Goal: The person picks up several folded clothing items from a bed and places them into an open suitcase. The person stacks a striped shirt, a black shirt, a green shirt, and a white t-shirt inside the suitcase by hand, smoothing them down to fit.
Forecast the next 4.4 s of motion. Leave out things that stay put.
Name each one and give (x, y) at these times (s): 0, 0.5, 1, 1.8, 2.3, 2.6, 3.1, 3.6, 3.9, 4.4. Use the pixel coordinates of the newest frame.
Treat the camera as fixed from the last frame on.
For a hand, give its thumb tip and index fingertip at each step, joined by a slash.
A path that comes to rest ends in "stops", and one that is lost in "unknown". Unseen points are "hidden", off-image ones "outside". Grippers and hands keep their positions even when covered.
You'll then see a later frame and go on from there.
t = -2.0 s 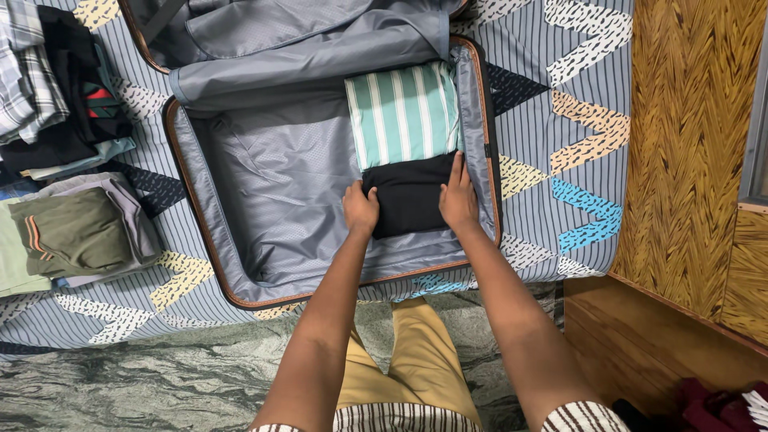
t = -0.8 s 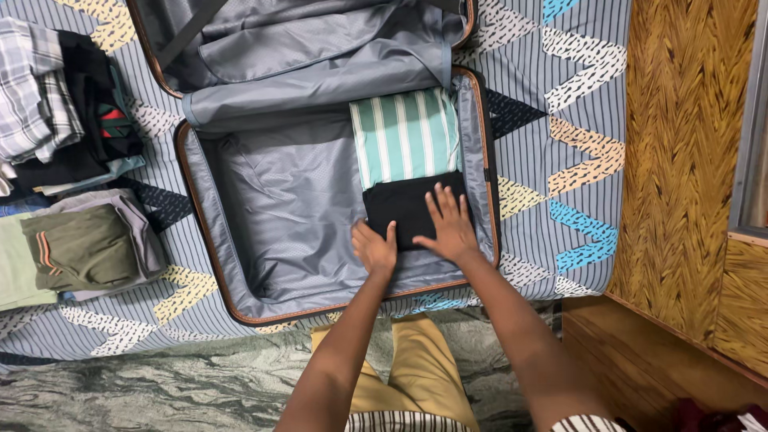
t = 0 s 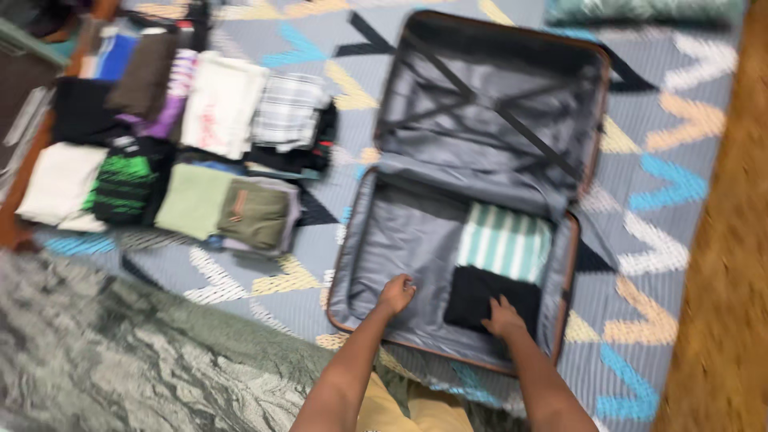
light green folded shirt: (193, 200) (193, 200) (193, 200) (213, 206) (208, 205) (213, 209) (191, 196) (217, 224) (275, 261) (502, 321)
left hand: (415, 283)/(410, 273) (284, 234)/(283, 228) (264, 209)/(244, 196) (303, 225)/(272, 198) (304, 224)/(276, 198) (303, 225)/(275, 199) (287, 226)/(263, 201) (242, 216)/(258, 203) (266, 234)/(293, 208) (479, 239)/(464, 199)
right hand: (480, 322)/(491, 295) (368, 246)/(375, 232) (293, 208)/(301, 194) (242, 194)/(239, 174) (233, 190)/(234, 172) (235, 194)/(240, 181) (211, 192)/(217, 181) (235, 275)/(211, 238) (308, 271)/(311, 229) (576, 288)/(518, 255)

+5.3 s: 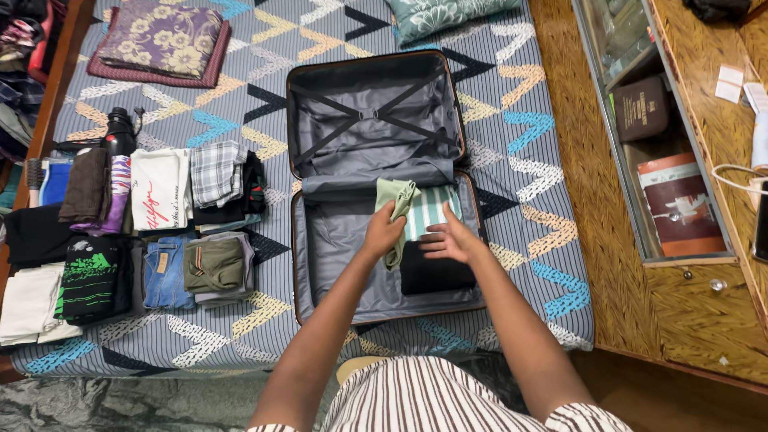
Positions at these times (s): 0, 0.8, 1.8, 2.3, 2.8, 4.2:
light green folded shirt: (395, 214) (413, 239) (419, 253) (422, 201) (429, 195) (421, 195)
left hand: (402, 219)/(402, 209) (367, 247)/(378, 260) (403, 262)/(406, 246) (413, 202)/(410, 200) (417, 191)/(413, 194) (427, 199)/(424, 182)
right hand: (447, 205)/(428, 230) (426, 233)/(410, 233) (434, 254)/(435, 248) (438, 202)/(445, 195) (449, 198)/(444, 176) (427, 195)/(437, 180)

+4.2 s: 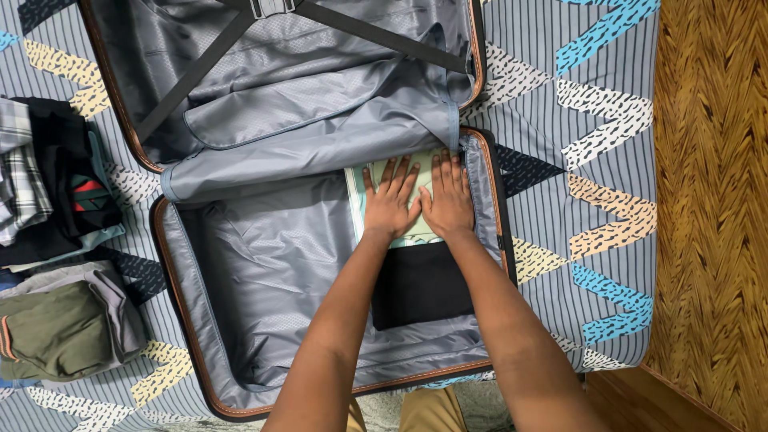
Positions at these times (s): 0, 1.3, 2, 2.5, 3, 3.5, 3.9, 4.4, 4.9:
light green folded shirt: (410, 196) (410, 220) stops
left hand: (421, 198)/(415, 164) (311, 304)/(308, 266) outside outside outside outside outside outside outside
right hand: (421, 188)/(437, 156) (389, 270)/(390, 231) outside outside outside outside outside outside outside

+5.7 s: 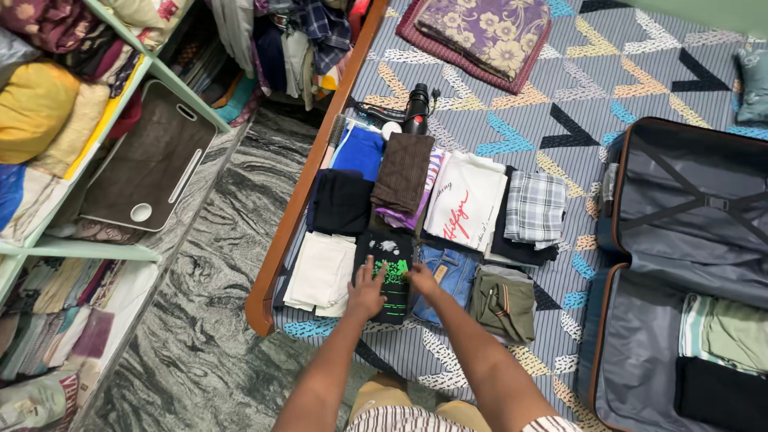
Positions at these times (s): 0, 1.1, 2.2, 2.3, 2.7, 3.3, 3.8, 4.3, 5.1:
white t-shirt with red lettering: (466, 200) (467, 198) (483, 215) (476, 215) (475, 234) (544, 337) (623, 416) outside (746, 392)
left hand: (382, 299)/(384, 262) (374, 293)/(401, 260) (432, 269)/(426, 268) (447, 246)/(458, 254) (458, 228)/(483, 231) (553, 311)/(557, 300) outside/(654, 424) outside outside/(765, 367)
right hand: (400, 270)/(409, 261) (427, 229)/(434, 213) (501, 243)/(506, 231) (498, 250)/(500, 231) (484, 291)/(489, 275) (596, 359)/(555, 323) outside/(648, 421) outside outside

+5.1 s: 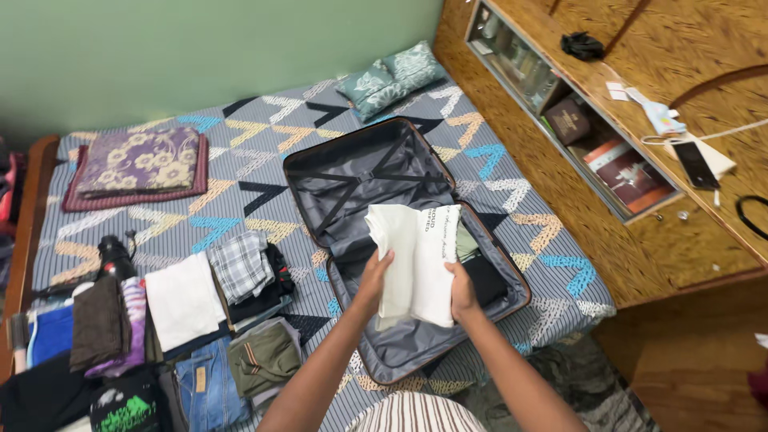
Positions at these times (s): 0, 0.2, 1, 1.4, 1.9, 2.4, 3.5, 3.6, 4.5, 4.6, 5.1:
white t-shirt with red lettering: (414, 264) (411, 256) (441, 242) (445, 240) (442, 243) (439, 247) (412, 275) (417, 275) (399, 280) (405, 277) (423, 287)
left hand: (392, 253)/(397, 243) (378, 249)/(380, 237) (440, 230)/(427, 213) (440, 226)/(427, 213) (433, 231)/(429, 216) (432, 229)/(427, 215) (410, 258)/(389, 238) (408, 259)/(390, 241) (403, 269)/(389, 256) (415, 260)/(402, 251) (372, 278)/(401, 288)
right hand: (447, 264)/(433, 254) (453, 249)/(434, 245) (447, 246)/(438, 219) (440, 249)/(437, 220) (440, 250)/(434, 221) (439, 253)/(430, 224) (437, 281)/(425, 287) (441, 328)/(434, 339) (428, 295)/(425, 299) (432, 265)/(419, 262) (454, 274)/(430, 273)

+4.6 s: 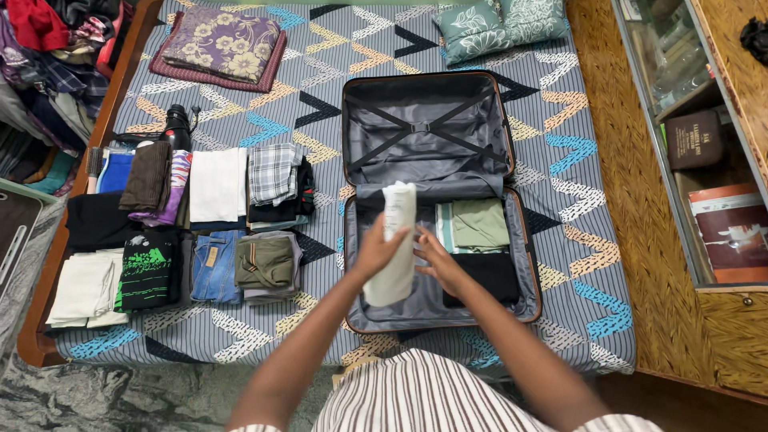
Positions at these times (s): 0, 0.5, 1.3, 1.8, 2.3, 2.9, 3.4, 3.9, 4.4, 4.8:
white t-shirt with red lettering: (392, 244) (414, 260) (418, 222) (461, 223) (469, 276) (477, 262) (470, 270) (474, 269) (473, 274) (486, 284)
left hand: (407, 231)/(400, 217) (367, 232)/(397, 251) (402, 227)/(409, 215) (413, 185)/(434, 199) (450, 278)/(444, 269) (478, 274)/(484, 248) (488, 288)/(499, 263) (487, 286)/(483, 256) (487, 289)/(479, 260) (430, 299)/(439, 285)
right hand: (427, 242)/(419, 234) (447, 260)/(426, 249) (492, 249)/(446, 232) (499, 230)/(501, 222) (499, 264)/(514, 257) (501, 264)/(514, 250) (503, 271)/(505, 254) (484, 265)/(497, 249) (481, 269)/(496, 256) (482, 265)/(499, 247)

